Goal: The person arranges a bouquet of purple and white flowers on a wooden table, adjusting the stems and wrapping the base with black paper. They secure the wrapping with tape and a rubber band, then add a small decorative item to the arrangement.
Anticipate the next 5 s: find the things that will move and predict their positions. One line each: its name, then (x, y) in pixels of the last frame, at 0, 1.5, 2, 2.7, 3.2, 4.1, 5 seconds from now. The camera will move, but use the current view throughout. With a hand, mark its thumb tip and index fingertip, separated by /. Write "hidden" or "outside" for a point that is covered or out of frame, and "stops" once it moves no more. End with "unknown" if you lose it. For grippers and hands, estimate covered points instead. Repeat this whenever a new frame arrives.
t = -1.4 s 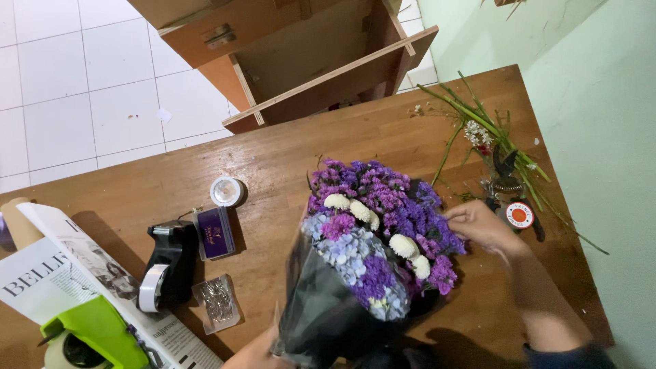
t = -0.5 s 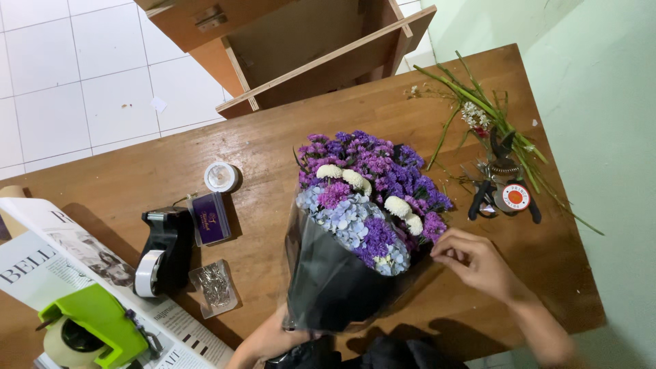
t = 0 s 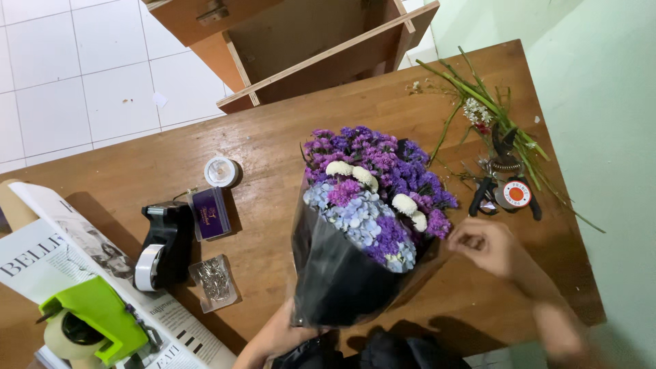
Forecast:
purple and white bouquet in black wrapping: (361, 228) (349, 228) stops
purple flower sprig: (439, 223) (448, 212) (500, 194) (466, 173) (523, 161) (462, 214) (448, 234)
left hand: (323, 334)/(317, 294) (312, 335)/(307, 306) (307, 334)/(304, 295) (306, 332)/(301, 292) (310, 333)/(308, 299) (314, 331)/(313, 298) (307, 337)/(307, 301)
right hand: (451, 252)/(452, 254) (434, 233)/(438, 213) (487, 203)/(490, 191) (440, 218)/(443, 214) (476, 215)/(479, 208) (419, 253)/(421, 247) (411, 259)/(408, 251)

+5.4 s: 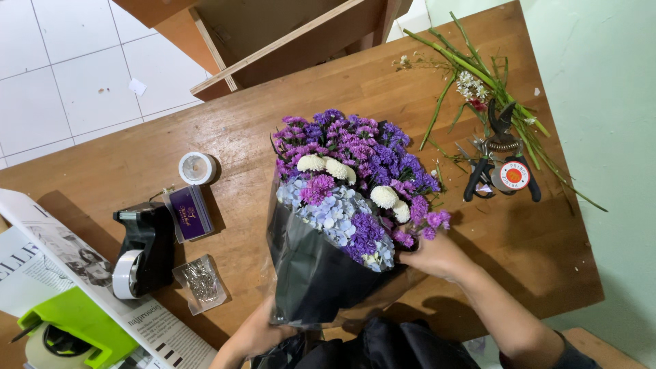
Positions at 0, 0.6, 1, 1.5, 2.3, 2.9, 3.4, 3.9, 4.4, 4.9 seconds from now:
purple flower sprig: (428, 225) (436, 221) (459, 202) (431, 219) (444, 219) (442, 224) (427, 229) (425, 225) (426, 222) (431, 218)
left hand: (300, 334)/(297, 296) (309, 335)/(304, 298) (310, 335)/(304, 303) stops
right hand: (400, 261)/(396, 237) (408, 258)/(409, 251) (407, 239)/(409, 234) (398, 256)/(387, 234) (406, 247)/(414, 248) (410, 256)/(405, 250) (392, 268)/(389, 257) (406, 263)/(404, 252) (404, 255)/(400, 239) (409, 249)/(402, 242)

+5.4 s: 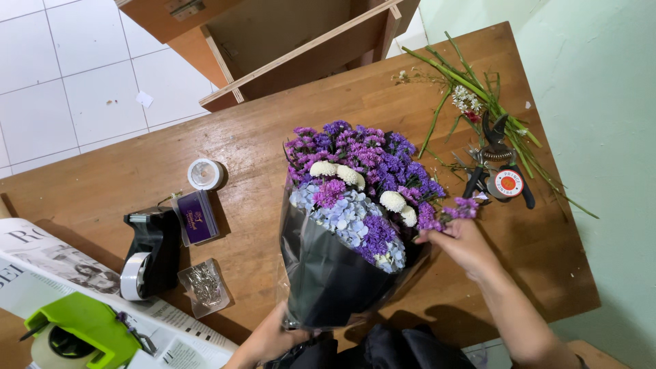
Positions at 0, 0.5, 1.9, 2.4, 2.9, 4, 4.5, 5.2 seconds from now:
purple and white bouquet in black wrapping: (351, 227) (350, 226) (351, 229) (351, 234) (341, 234) (342, 274) (351, 249) (354, 241)
purple flower sprig: (455, 211) (430, 222) (434, 218) (433, 218) (427, 226) (439, 245) (436, 250) (436, 252)
left hand: (317, 338)/(310, 312) (318, 337)/(309, 309) (316, 339)/(311, 312) (315, 348)/(308, 307) (311, 348)/(311, 329) (302, 331)/(315, 298) (297, 363)/(300, 323) (307, 317)/(307, 314)
right hand: (423, 240)/(419, 241) (410, 255)/(405, 253) (419, 231)/(446, 207) (431, 228)/(445, 205) (453, 209)/(455, 199) (434, 240)/(422, 234) (437, 240)/(450, 247) (428, 153)/(419, 147)

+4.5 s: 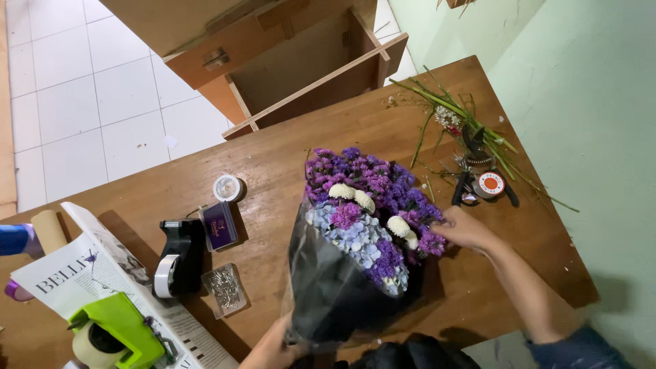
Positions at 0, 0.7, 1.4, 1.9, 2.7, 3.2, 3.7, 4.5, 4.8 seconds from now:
purple and white bouquet in black wrapping: (357, 246) (362, 256) (358, 237) (356, 235) (353, 237) (352, 237) (343, 240) (210, 212) (120, 207)
purple flower sprig: (432, 242) (441, 262) (425, 236) (427, 238) (430, 232) (432, 229) (426, 226) (287, 172) (190, 142)
left hand: (311, 350)/(313, 315) (319, 330)/(319, 328) (306, 336)/(311, 289) (309, 332)/(316, 288) (329, 330)/(329, 311) (327, 329)/(330, 317) (329, 345)/(328, 323) (216, 318)/(222, 289) (145, 320)/(154, 294)
right hand: (433, 235)/(444, 239) (416, 158)/(409, 154) (397, 151)/(394, 149) (313, 198)/(332, 203) (391, 243)/(393, 244) (478, 217)/(495, 216) (439, 258)/(442, 253) (259, 289)/(260, 287) (213, 278)/(212, 271)

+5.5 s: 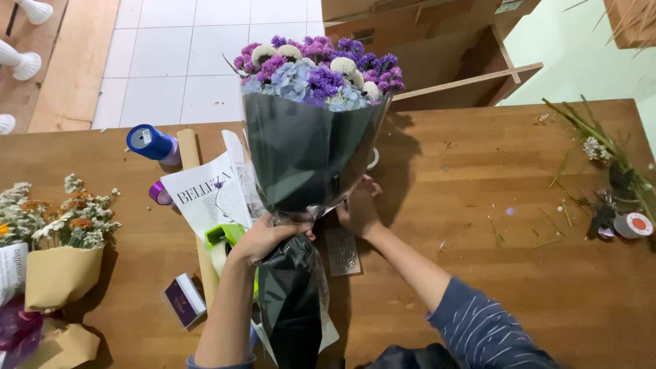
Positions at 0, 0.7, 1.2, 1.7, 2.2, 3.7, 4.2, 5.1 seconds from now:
purple and white bouquet in black wrapping: (310, 133) (330, 138) (420, 136) (529, 150) (573, 175) (588, 187) (597, 156) (570, 153)
purple flower sprig: (390, 80) (409, 93) (524, 100) hidden hidden hidden hidden hidden
black tape dispenser: (330, 213) (351, 220) (467, 256) (475, 269) (488, 274) (507, 317) (507, 317) (502, 307)
left hand: (315, 234)/(316, 224) (331, 239)/(330, 227) (402, 244)/(402, 223) (448, 220)/(444, 209) (472, 208)/(470, 213) (484, 207)/(478, 211) (484, 182)/(479, 190) (473, 180)/(473, 185)
right hand: (341, 212)/(348, 196) (346, 242)/(350, 214) (484, 284)/(489, 247) (498, 296)/(500, 278) (526, 276)/(531, 276) (573, 296)/(603, 292) (542, 286)/(578, 250) (491, 259)/(525, 238)

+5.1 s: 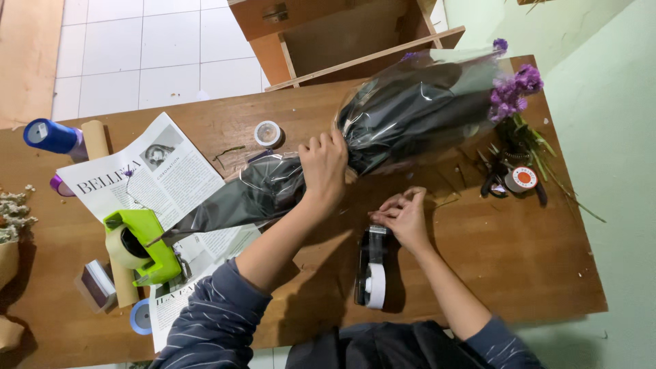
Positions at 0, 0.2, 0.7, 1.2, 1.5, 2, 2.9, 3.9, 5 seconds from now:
purple and white bouquet in black wrapping: (415, 111) (421, 111) (412, 96) (418, 117) (415, 125) (409, 130) (405, 126) (394, 119) (403, 111)
black tape dispenser: (372, 265) (370, 267) (365, 279) stops
left hand: (332, 145)/(334, 150) (337, 146)/(339, 145) (340, 171)/(332, 154) (383, 205)/(370, 184) (383, 215)/(382, 191) (381, 226)/(377, 198) (388, 209)/(374, 200) (376, 195)/(364, 178) (371, 196)/(369, 180)
right hand: (375, 222)/(406, 199) (371, 223)/(398, 199) (404, 211)/(415, 218) (385, 212)/(395, 215) (381, 212)/(392, 212) (363, 207)/(394, 205) (396, 218)/(397, 218) (385, 220)/(389, 226) (417, 230)/(407, 230)

